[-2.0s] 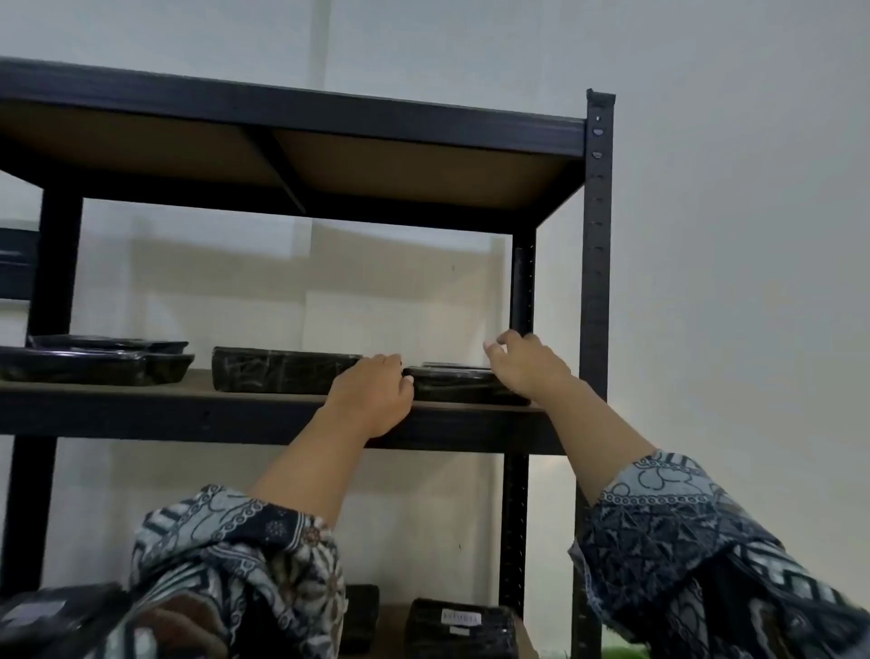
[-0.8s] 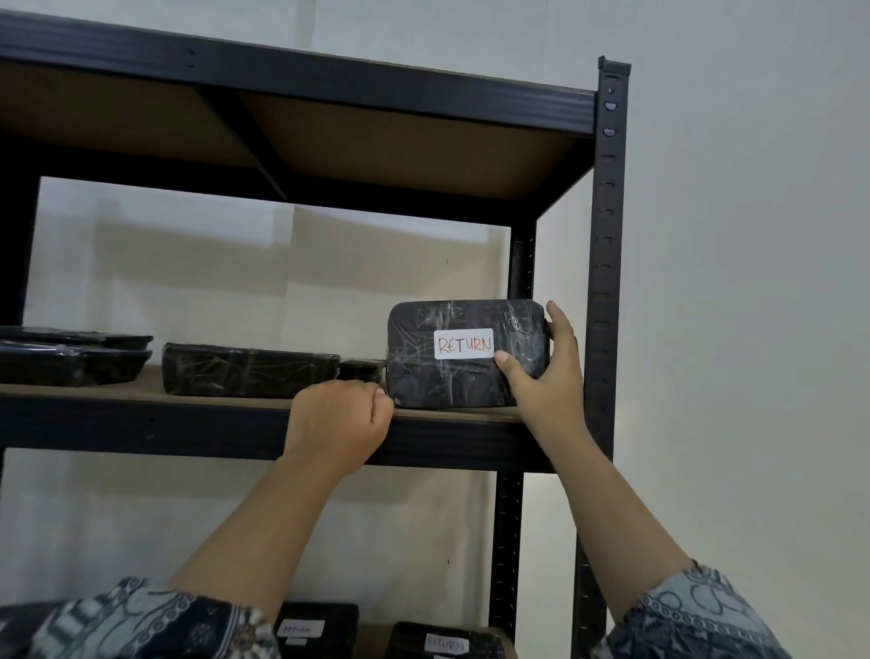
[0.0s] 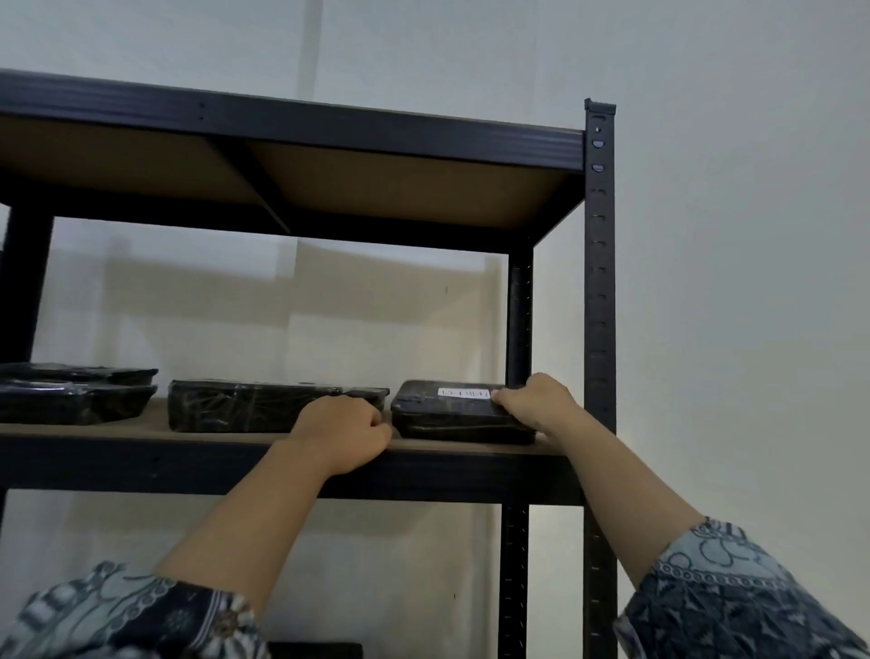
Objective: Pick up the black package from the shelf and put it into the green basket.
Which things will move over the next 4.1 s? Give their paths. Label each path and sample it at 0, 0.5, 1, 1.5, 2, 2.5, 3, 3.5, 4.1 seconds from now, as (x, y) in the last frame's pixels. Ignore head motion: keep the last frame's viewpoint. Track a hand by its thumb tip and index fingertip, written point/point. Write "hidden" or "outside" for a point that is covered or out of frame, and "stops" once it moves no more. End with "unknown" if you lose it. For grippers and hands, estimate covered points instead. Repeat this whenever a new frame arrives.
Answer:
flat black package with blue-lettered label: hidden (455, 395) (455, 395) (447, 375) (452, 371) (444, 323) (467, 357) (488, 574) outside
left hand: (385, 416)/(380, 438) (382, 415)/(377, 444) (383, 414)/(379, 439) (384, 414)/(379, 439) (384, 412)/(379, 436) (382, 414)/(372, 444) (376, 438)/(373, 415) (392, 622)/(388, 536) outside
right hand: (497, 392)/(513, 404) (481, 374)/(499, 363) (492, 396)/(507, 398) (488, 407)/(499, 402) (490, 374)/(497, 377) (489, 330)/(496, 329) (534, 373)/(535, 365) (580, 607)/(579, 577) outside

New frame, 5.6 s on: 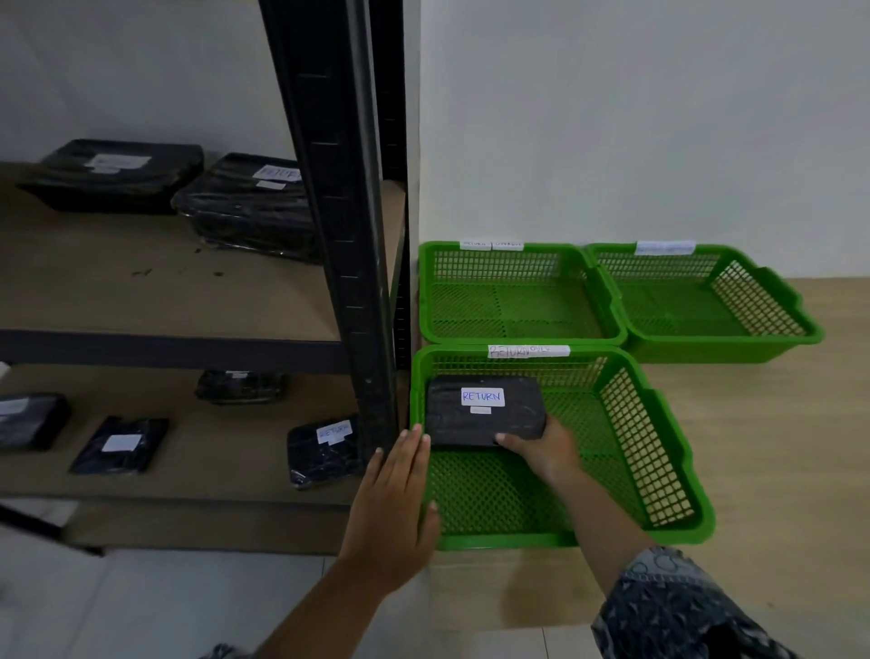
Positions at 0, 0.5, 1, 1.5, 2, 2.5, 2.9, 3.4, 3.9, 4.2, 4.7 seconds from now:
left hand: (431, 500)/(426, 433) (432, 501)/(426, 434) (420, 511)/(414, 435) (96, 583)/(105, 459) unknown
right hand: (490, 437)/(522, 427) (496, 429)/(553, 396) (468, 461)/(509, 411) (177, 542)/(254, 432) unknown

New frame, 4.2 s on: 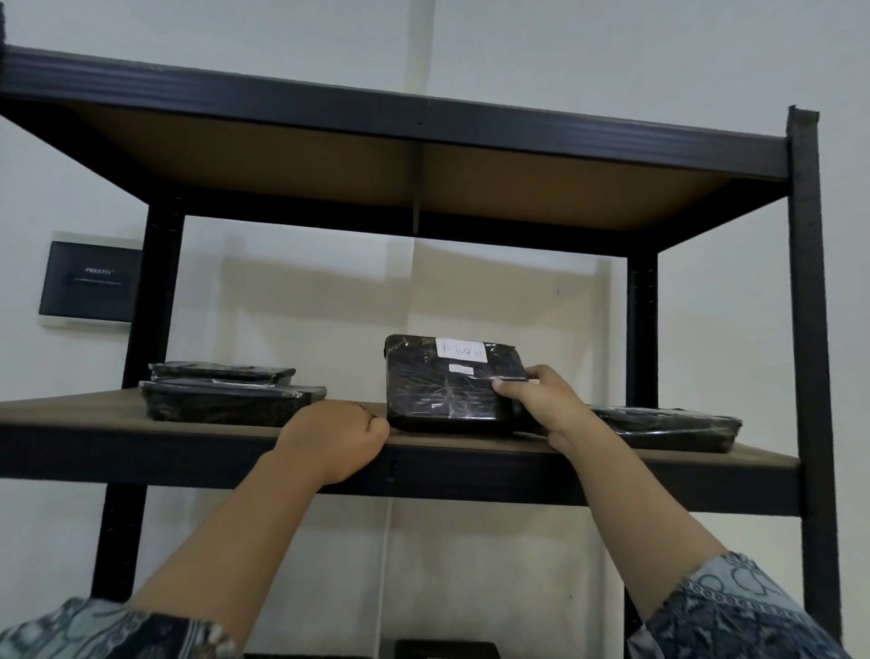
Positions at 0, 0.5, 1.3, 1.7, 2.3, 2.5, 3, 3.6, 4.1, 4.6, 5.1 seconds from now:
large black package in wrinkled wrap: (455, 383) (458, 383) (515, 425) (590, 633) outside outside outside outside outside outside outside
left hand: (380, 409)/(363, 440) (376, 411)/(355, 442) (397, 488)/(383, 430) outside/(443, 592) outside outside outside outside outside outside outside
right hand: (492, 382)/(509, 378) (492, 389)/(522, 368) (571, 413)/(606, 410) (653, 616)/(682, 595) outside outside outside outside outside outside outside

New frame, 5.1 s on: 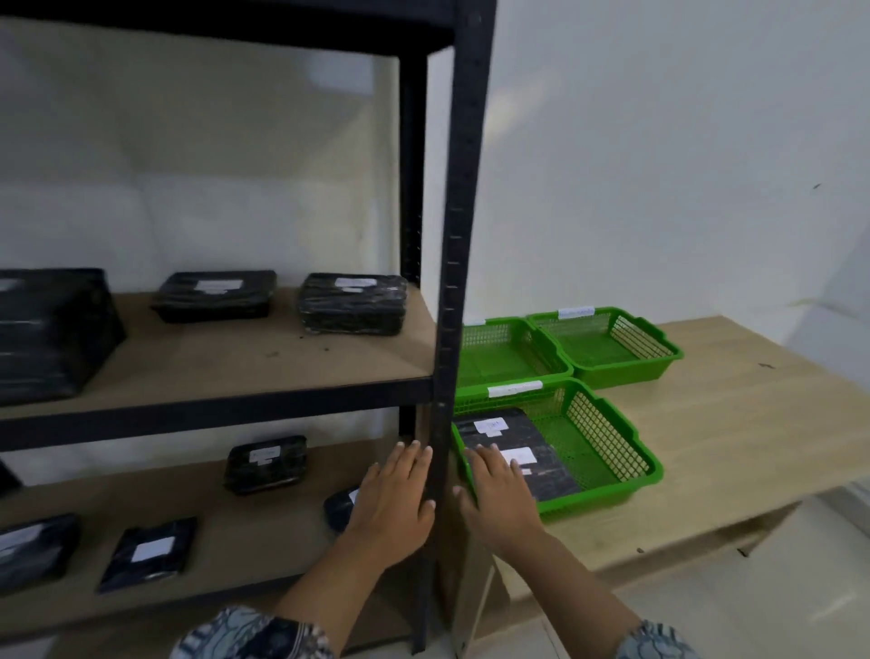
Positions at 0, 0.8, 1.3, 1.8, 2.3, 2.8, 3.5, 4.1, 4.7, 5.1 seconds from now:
left hand: (433, 489)/(428, 435) outside outside outside outside outside outside outside outside outside
right hand: (459, 483)/(465, 443) outside/(52, 180) outside outside outside outside outside outside outside outside

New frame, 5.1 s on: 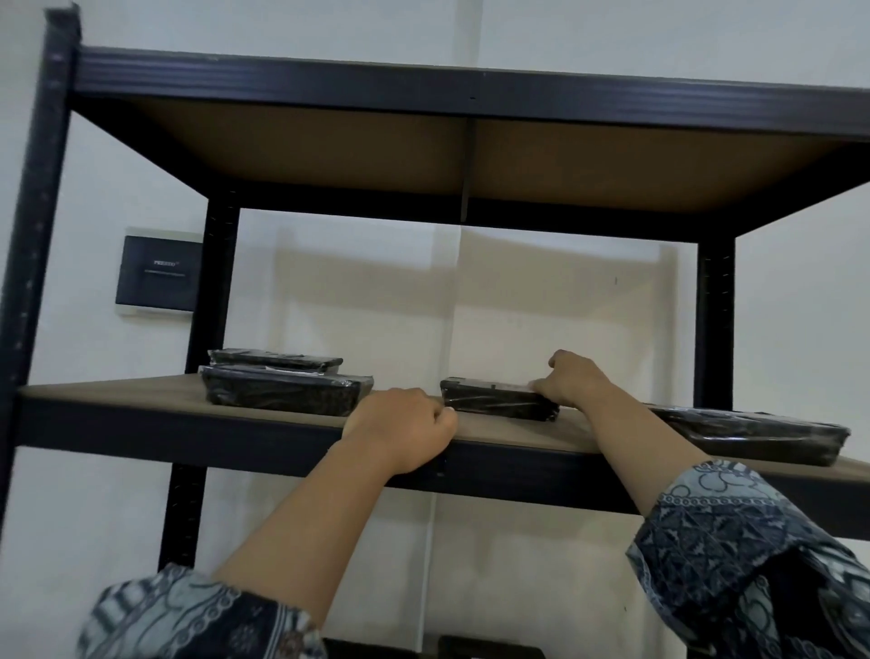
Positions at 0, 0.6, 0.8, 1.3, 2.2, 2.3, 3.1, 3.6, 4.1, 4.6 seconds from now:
small black package: (498, 399) (476, 402) stops
black package with single blue-lettered label: (285, 391) (285, 391) (285, 391) (285, 391) (255, 356) (260, 356) (344, 385) (349, 394) stops
left hand: (446, 400)/(427, 432) (418, 386)/(424, 348) (326, 351)/(341, 310) (184, 356)/(204, 339) (193, 378)/(191, 407) (191, 379)/(191, 406) (192, 376)/(201, 401) (189, 378)/(213, 379) (156, 370)/(168, 392) (156, 371)/(155, 397)
right hand: (531, 380)/(551, 368) (439, 374)/(458, 349) (390, 347)/(415, 331) (322, 347)/(363, 357) (313, 372)/(374, 357) (317, 373)/(379, 353) (392, 373)/(435, 384) (351, 337)/(394, 334) (298, 341)/(329, 336) (283, 358)/(320, 348)

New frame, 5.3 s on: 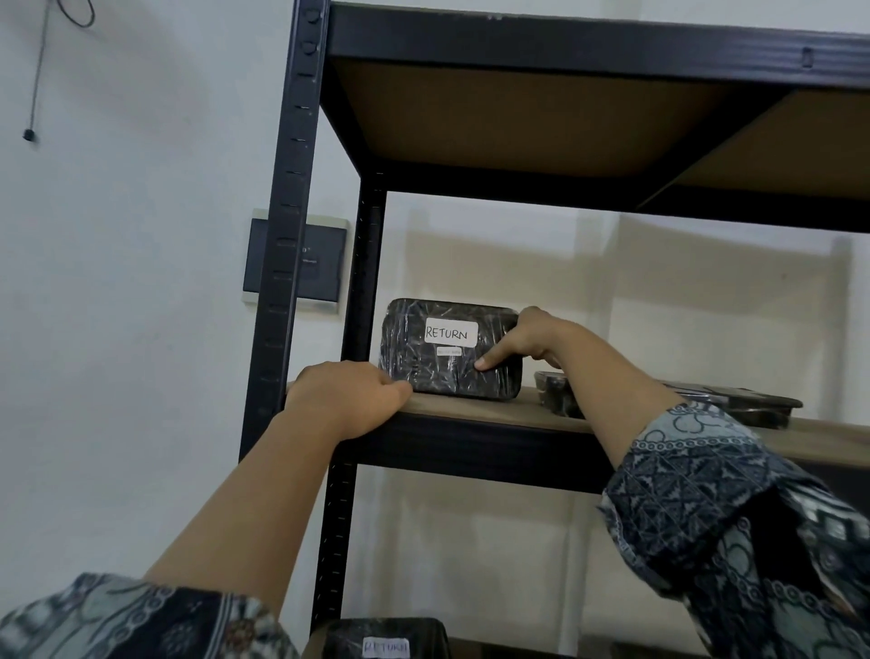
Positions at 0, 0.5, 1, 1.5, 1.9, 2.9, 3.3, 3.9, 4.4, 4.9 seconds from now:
deep black package with black-lettered label: (451, 349) (448, 338) (558, 310) hidden outside hidden outside outside outside outside
left hand: (403, 375)/(391, 399) (403, 373)/(398, 390) (412, 374)/(417, 365) (548, 621)/(523, 514) outside outside outside outside outside outside
right hand: (466, 369)/(500, 345) (461, 328)/(485, 308) (578, 253)/(575, 253) (839, 543)/(809, 506) outside unknown

